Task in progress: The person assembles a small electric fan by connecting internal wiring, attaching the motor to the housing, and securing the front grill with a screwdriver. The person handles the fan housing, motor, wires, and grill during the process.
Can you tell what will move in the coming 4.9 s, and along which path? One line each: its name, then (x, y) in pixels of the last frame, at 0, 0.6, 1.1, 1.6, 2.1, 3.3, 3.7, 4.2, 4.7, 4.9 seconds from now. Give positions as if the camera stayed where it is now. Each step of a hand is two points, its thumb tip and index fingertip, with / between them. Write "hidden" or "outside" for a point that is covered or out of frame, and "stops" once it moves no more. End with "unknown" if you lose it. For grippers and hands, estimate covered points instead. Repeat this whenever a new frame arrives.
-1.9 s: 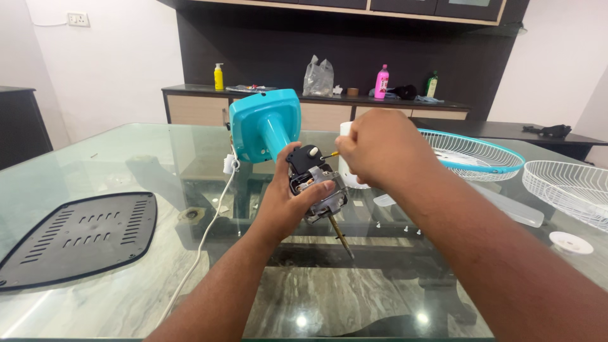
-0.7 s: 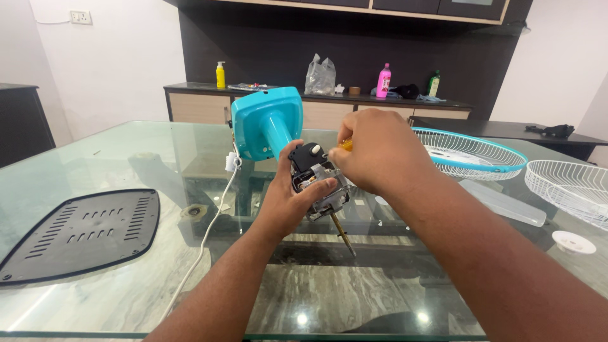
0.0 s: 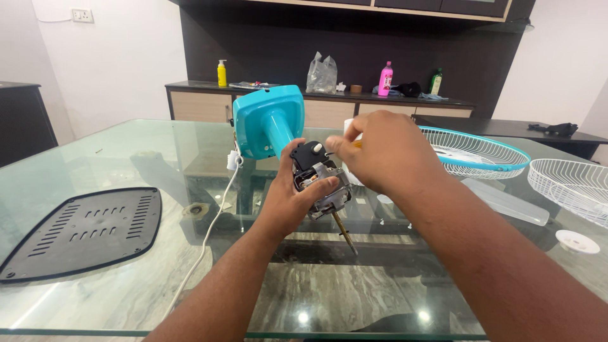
yellow screwdriver: (354, 145) (353, 148) (340, 133) (341, 144) (336, 140) (446, 199) (440, 214) (419, 228) (412, 225) (407, 218)
right hand: (334, 145)/(351, 149) (353, 158)/(345, 150) (344, 137)/(329, 132) (322, 158)/(330, 158) (325, 161)/(329, 153) (429, 204)/(427, 192) (423, 216)/(426, 213) (399, 234)/(404, 232) stops

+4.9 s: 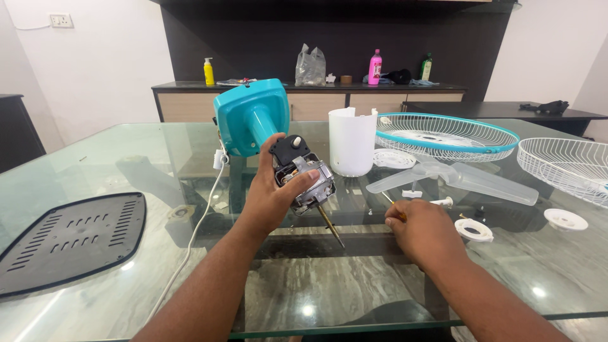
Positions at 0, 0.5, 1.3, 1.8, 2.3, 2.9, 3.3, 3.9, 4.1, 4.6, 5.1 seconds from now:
teal fan stand with motor: (269, 141) (268, 141) (261, 141) (260, 142) (259, 141) (259, 141) (258, 141) (256, 141) (258, 142) (256, 142) (263, 142)
yellow screwdriver: (394, 204) (404, 174) (305, 122) (303, 119) (296, 117) (297, 118) (289, 118) (302, 120) (306, 121) (305, 115) (389, 161)
black gearbox cover with white pin: (291, 148) (291, 148) (290, 148) (290, 149) (289, 149) (290, 150) (288, 149) (288, 149) (292, 151) (292, 142) (371, 154)
right hand: (388, 222)/(391, 220) (390, 178)/(390, 173) (280, 164)/(306, 149) (279, 164)/(305, 147) (278, 154)/(298, 141) (276, 163)/(296, 136) (278, 159)/(292, 143) (275, 163)/(290, 135) (280, 173)/(307, 138) (282, 162)/(304, 142) (353, 163)/(365, 151)

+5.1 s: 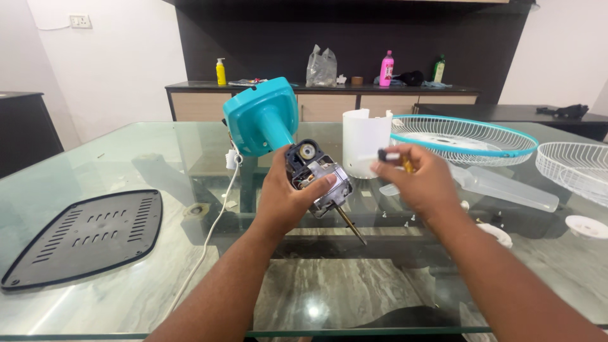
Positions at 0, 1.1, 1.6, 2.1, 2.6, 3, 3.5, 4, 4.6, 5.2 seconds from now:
teal fan stand with motor: (281, 142) (275, 142) (277, 147) (272, 147) (260, 140) stops
yellow screwdriver: (407, 163) (408, 192) (442, 187) outside outside outside (558, 150) (403, 200) (334, 152) (328, 178)
black gearbox cover with white pin: (388, 156) (370, 204) (371, 204) (371, 204) (371, 204) (371, 204) (371, 204) hidden hidden hidden
white wire grill with teal center cap: (581, 172) (581, 172) (581, 172) (581, 172) (581, 172) outside (448, 86) (289, 149) (304, 157) (308, 155)
left hand: (330, 179)/(298, 144) (321, 185)/(287, 161) (320, 196)/(310, 181) (308, 197)/(268, 157) (391, 125)/(372, 117) (402, 135)/(386, 123) (280, 103)/(284, 118) (186, 184)/(191, 165) (201, 204)/(202, 173) (204, 208)/(202, 171)
right hand: (370, 165)/(382, 153) (376, 200)/(391, 185) (417, 180)/(424, 175) (599, 161)/(595, 169) outside outside (585, 133)/(583, 129) (418, 171)/(403, 171) (330, 165)/(336, 146) (319, 174)/(322, 165)

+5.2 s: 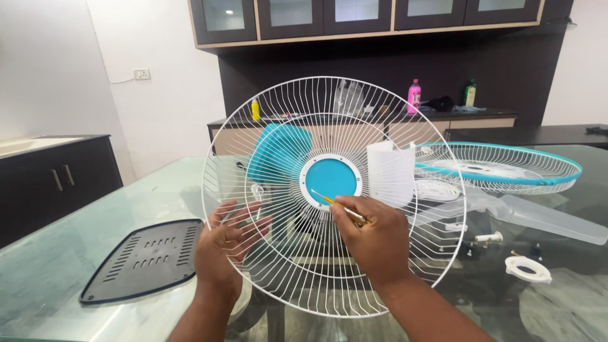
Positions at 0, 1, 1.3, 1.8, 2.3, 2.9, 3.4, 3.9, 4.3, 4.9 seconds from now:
yellow screwdriver: (342, 208) (356, 207) (350, 211) (333, 206) (324, 199) (313, 199) (315, 193) (318, 187) (320, 190) (325, 198)
white wire grill with teal center cap: (331, 184) (332, 205) (324, 187) (319, 186) (317, 186) stops
left hand: (235, 234)/(235, 202) (219, 215)/(228, 191) (220, 229)/(218, 195) (217, 230)/(220, 194) stops
right hand: (334, 205)/(337, 197) (346, 210)/(348, 202) (343, 215)/(345, 211) (322, 207)/(327, 205) (316, 206)/(326, 204) (308, 207)/(319, 204) (310, 199)/(326, 207) (301, 189)/(320, 198) (317, 200)/(314, 197) (326, 208)/(320, 204)

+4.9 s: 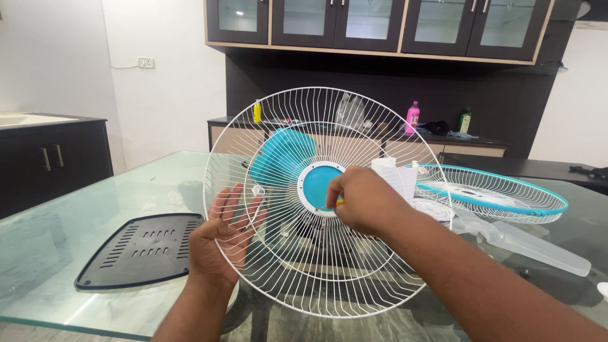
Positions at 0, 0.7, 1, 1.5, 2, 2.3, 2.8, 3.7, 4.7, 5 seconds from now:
yellow screwdriver: (338, 202) (329, 196) (319, 202) (321, 204) (322, 205) (340, 203) (455, 180) outside outside outside
white wire grill with teal center cap: (324, 191) (325, 191) (326, 191) (326, 190) (327, 191) (328, 192) (405, 181) (500, 201) (443, 185) (380, 183)
left hand: (230, 227)/(230, 188) (229, 226)/(231, 188) (230, 228)/(229, 189) (231, 228)/(229, 189) (231, 229)/(229, 189) (231, 226)/(233, 188) (292, 204)/(294, 166) (402, 198)/(392, 174) (345, 191)/(343, 166) (281, 198)/(280, 170)
right hand: (338, 212)/(333, 208) (317, 198)/(331, 198) (311, 211)/(320, 207) (312, 211)/(321, 207) (319, 211)/(321, 208) (336, 209)/(337, 207) (440, 193)/(446, 183) outside outside outside

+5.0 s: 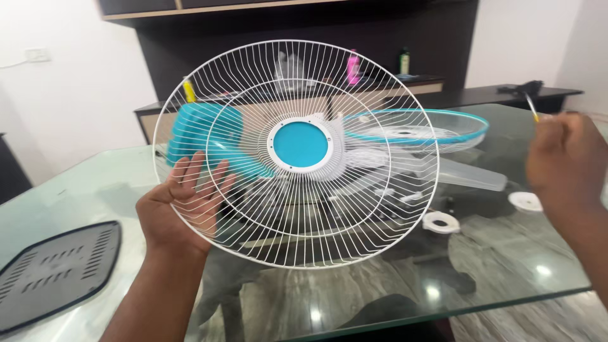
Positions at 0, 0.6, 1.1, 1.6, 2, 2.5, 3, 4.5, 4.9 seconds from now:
yellow screwdriver: (536, 116) (300, 166) (295, 174) (295, 177) (332, 152) (299, 148) (314, 135) (293, 129) (290, 137)
white wire grill with teal center cap: (300, 146) (249, 167) (251, 172) (251, 174) (250, 174) (248, 175) (248, 176) stops
left hand: (186, 187)/(188, 155) (120, 228)/(129, 183) (127, 228)/(152, 190) (125, 230)/(150, 191) (124, 229)/(150, 190) (124, 230)/(147, 191) stops
right hand: (544, 125)/(545, 137) (291, 168)/(293, 157) (291, 181)/(290, 169) (293, 184)/(291, 172) (337, 146)/(328, 137) (288, 161)/(290, 154) (301, 139)/(305, 147) (284, 144)/(292, 148) (283, 155)/(288, 154)

